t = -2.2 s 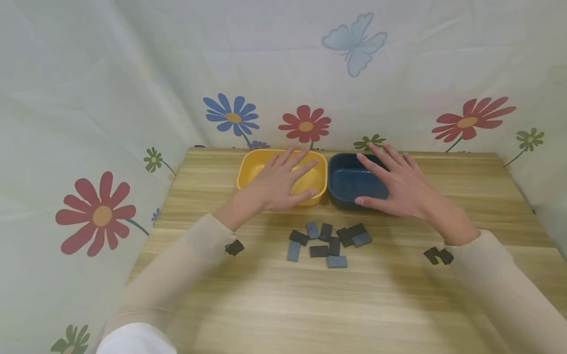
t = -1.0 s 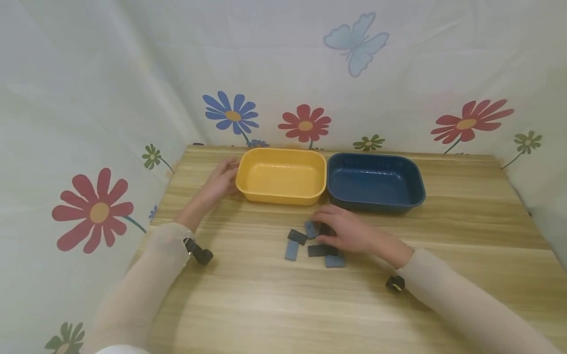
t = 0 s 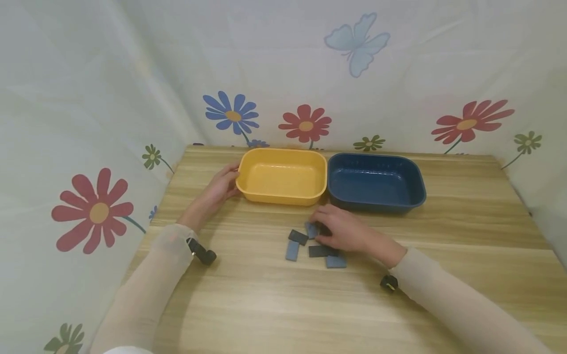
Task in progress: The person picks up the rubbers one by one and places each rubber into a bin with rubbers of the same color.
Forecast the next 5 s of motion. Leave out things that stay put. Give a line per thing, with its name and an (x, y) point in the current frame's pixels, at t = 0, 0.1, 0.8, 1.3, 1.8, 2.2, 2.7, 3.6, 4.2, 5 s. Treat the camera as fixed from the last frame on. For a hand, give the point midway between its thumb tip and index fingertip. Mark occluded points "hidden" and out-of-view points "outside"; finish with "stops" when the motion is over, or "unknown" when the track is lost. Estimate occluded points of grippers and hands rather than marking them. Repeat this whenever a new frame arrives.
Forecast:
blue-gray rectangular rubber: (311, 230) (311, 230) (311, 231) (311, 229) (311, 220) (301, 198) (283, 172) (267, 165) (268, 170) (269, 173)
right hand: (307, 229) (306, 229) (307, 230) (305, 227) (306, 220) (297, 199) (279, 173) (263, 164) (263, 170) (265, 174)

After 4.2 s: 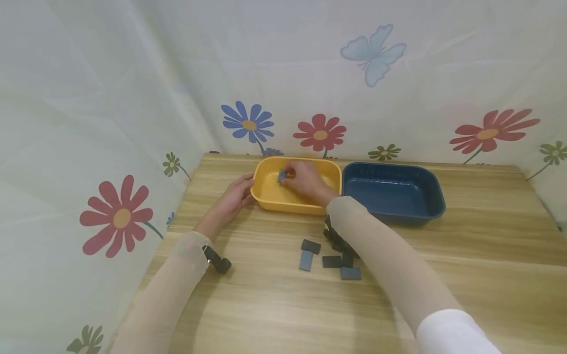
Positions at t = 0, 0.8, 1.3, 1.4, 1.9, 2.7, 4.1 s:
right hand: (277, 177) (279, 181) (279, 182) (279, 181) (279, 180) (278, 182) (305, 247)

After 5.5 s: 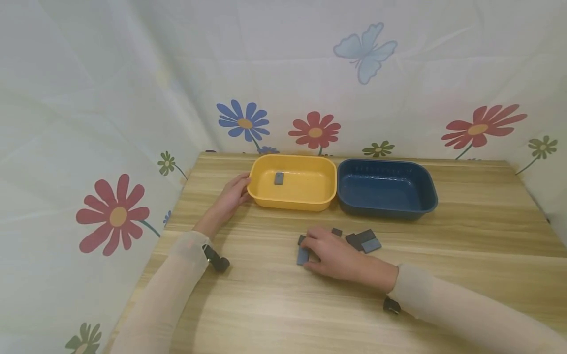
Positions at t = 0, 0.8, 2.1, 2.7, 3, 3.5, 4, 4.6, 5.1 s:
blue-gray rectangular rubber: (303, 256) (301, 262) (295, 198) (292, 173) (292, 174) (293, 178) stops
right hand: (297, 255) (295, 260) (292, 198) (288, 173) (287, 174) (288, 178) (291, 179) (294, 177) (314, 192)

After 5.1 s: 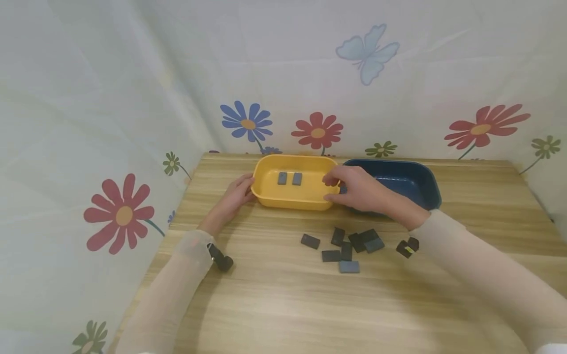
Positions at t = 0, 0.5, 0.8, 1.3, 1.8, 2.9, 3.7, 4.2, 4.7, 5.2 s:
blue-gray rectangular rubber: (374, 245) (374, 245) (374, 245) (374, 245) (375, 244) (384, 246) (386, 238) (357, 222) (321, 192) (295, 177)
right hand: (318, 192) (356, 222) (368, 231) (368, 241) (365, 242) (377, 244) (378, 237) (351, 223) (316, 194) (290, 179)

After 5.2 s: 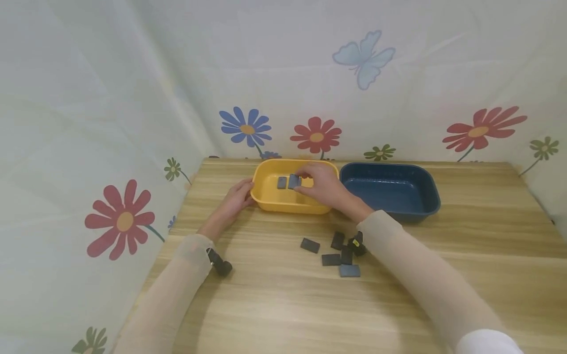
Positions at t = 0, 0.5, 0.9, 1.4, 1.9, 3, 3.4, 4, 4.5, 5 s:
blue-gray rectangular rubber: (293, 181) (282, 184) (278, 193) stops
right hand: (289, 183) (278, 186) (274, 192) (273, 195) (274, 195) (278, 189) (296, 185) (328, 224) (347, 259) (348, 268)

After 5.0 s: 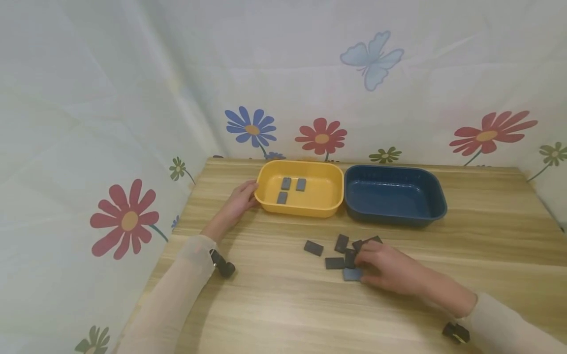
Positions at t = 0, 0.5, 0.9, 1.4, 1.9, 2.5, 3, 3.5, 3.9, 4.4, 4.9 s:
blue-gray rectangular rubber: (353, 274) (357, 278) (365, 277) (362, 278) (356, 280) (355, 281) (352, 260) (338, 221) (328, 206) (311, 194) (299, 193)
right hand: (351, 271) (353, 273) (363, 271) (359, 276) (350, 278) (349, 278) (348, 259) (333, 222) (323, 207) (308, 195) (295, 193)

